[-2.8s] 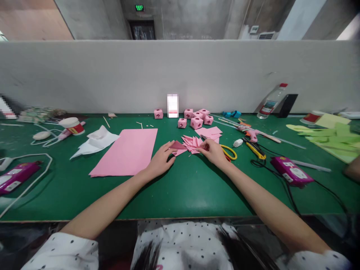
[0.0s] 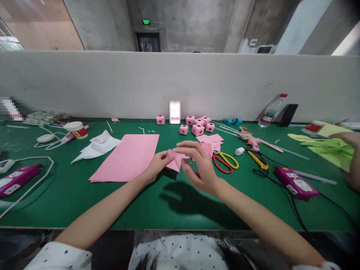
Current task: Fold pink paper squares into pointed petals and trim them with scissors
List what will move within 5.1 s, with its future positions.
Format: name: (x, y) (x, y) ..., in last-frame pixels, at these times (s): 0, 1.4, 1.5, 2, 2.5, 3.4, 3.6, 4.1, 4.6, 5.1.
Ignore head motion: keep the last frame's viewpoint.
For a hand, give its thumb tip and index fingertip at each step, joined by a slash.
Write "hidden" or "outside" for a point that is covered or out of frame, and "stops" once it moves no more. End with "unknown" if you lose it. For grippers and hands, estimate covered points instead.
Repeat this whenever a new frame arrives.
left hand: (176, 155)/(178, 155) (179, 159)/(182, 162) (182, 164)/(183, 163) (182, 169)/(184, 164) (182, 170)/(184, 166) (183, 169)/(183, 170) (182, 169)/(184, 169) (182, 170)/(184, 170) (181, 168)/(176, 173) (181, 165)/(177, 169)
right hand: (188, 167)/(176, 156) (180, 163)/(181, 163) (180, 162)/(183, 163) (179, 162)/(179, 158) (179, 164)/(180, 163) (179, 162)/(180, 162) (179, 162)/(180, 162) (179, 162)/(180, 162) (178, 163)/(179, 163) (178, 165)/(178, 154)

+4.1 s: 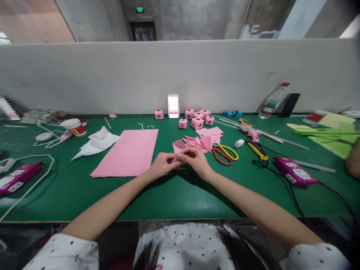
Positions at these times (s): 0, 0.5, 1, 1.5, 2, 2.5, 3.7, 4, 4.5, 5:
folded pink paper piece: (177, 157) (176, 157) (178, 151) (177, 150) (176, 149) (177, 150) (175, 150) (177, 155) (177, 157) (178, 158)
left hand: (181, 163)/(183, 163) (181, 161)/(176, 166) (181, 158)/(177, 162) (180, 153)/(180, 154) (181, 152)/(180, 153) (182, 153)/(181, 155) (174, 149)/(171, 151) (176, 150)/(171, 152) (177, 150)/(173, 152) (178, 152)/(176, 154)
right hand: (178, 155)/(179, 155) (177, 156)/(178, 156) (177, 158)/(178, 148) (180, 152)/(181, 154) (183, 149)/(184, 150) (185, 146)/(187, 149) (176, 159)/(180, 162) (174, 163)/(175, 164) (178, 155)/(179, 160) (179, 154)/(179, 159)

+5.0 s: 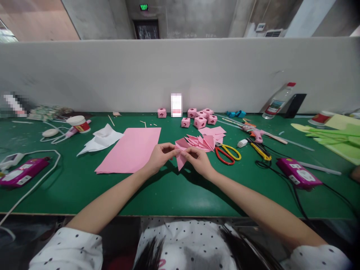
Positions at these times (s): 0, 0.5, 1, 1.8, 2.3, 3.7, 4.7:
folded pink paper piece: (181, 157) (180, 157) (179, 158) (187, 147) (185, 148) (180, 150) (207, 141)
left hand: (181, 151)/(179, 152) (179, 149)/(178, 149) (174, 143)/(172, 151) (180, 149)/(176, 155) (183, 154)/(182, 157) (181, 154)/(172, 160) (178, 152)/(181, 147)
right hand: (182, 152)/(182, 157) (182, 153)/(183, 158) (180, 155)/(182, 160) (185, 149)/(185, 150) (182, 153)/(182, 152) (182, 151)/(184, 155) (210, 137)/(209, 134)

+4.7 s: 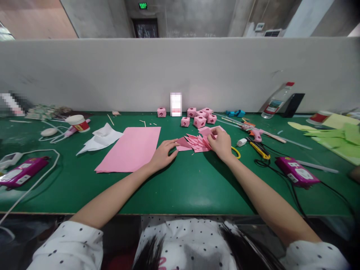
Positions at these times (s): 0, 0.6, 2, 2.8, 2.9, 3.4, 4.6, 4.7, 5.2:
folded pink paper piece: (182, 143) (182, 143) (182, 143) (176, 139) (176, 142) (178, 147) (181, 147) stops
left hand: (178, 151)/(181, 146) (184, 156)/(185, 146) (180, 152)/(181, 142) (175, 144)/(169, 132) (174, 144)/(168, 133) (178, 146)/(176, 144) (179, 147)/(180, 145) (180, 147)/(181, 146) (185, 155)/(185, 149)
right hand: (210, 136)/(209, 133) (200, 140)/(199, 137) (186, 154)/(181, 151) (186, 153)/(179, 143) (185, 155)/(177, 145) (183, 156)/(178, 148) (181, 159)/(178, 156) (181, 157)/(180, 156) (183, 150)/(185, 153)

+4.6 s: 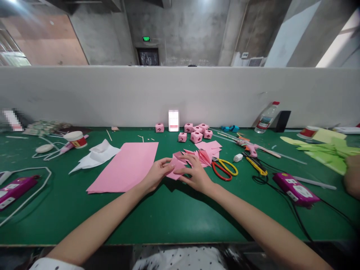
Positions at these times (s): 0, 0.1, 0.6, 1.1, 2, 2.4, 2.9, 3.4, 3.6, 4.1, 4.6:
left hand: (176, 165)/(177, 162) (176, 165)/(178, 163) (182, 173)/(182, 166) (183, 174)/(179, 158) (183, 177)/(182, 163) (181, 178)/(182, 162) (181, 175)/(177, 156) (180, 170)/(174, 153) (180, 170)/(175, 154) stops
right hand: (178, 176)/(175, 173) (178, 174)/(177, 173) (179, 168)/(181, 171) (180, 167)/(180, 166) (179, 168)/(179, 170) (178, 170)/(178, 172) (176, 172)/(177, 163) (178, 169)/(179, 171) (178, 168)/(182, 171) (182, 165)/(184, 170) (191, 156)/(185, 164)

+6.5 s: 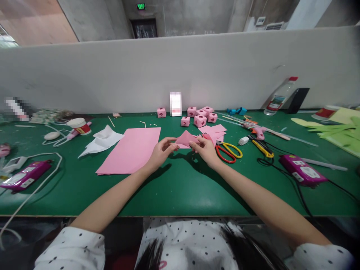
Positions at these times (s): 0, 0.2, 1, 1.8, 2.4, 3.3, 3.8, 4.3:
folded pink paper piece: (186, 139) (182, 141) (189, 139) (208, 139) stops
folded pink paper piece: (183, 146) (183, 146) (183, 146) (183, 146) (183, 146) (173, 149) (177, 154) (178, 156)
left hand: (176, 144)/(177, 141) (178, 145)/(177, 150) (174, 142)/(176, 143) (171, 143)/(172, 138) (173, 144)/(173, 140) (176, 146)/(174, 145) (180, 148)/(185, 153) (185, 161)/(187, 156)
right hand: (188, 143)/(190, 145) (185, 145)/(188, 147) (197, 135)/(196, 138) (212, 134)/(212, 129) (189, 149)/(187, 146) (181, 157)/(176, 156) (181, 155)/(182, 153) (182, 153)/(182, 148)

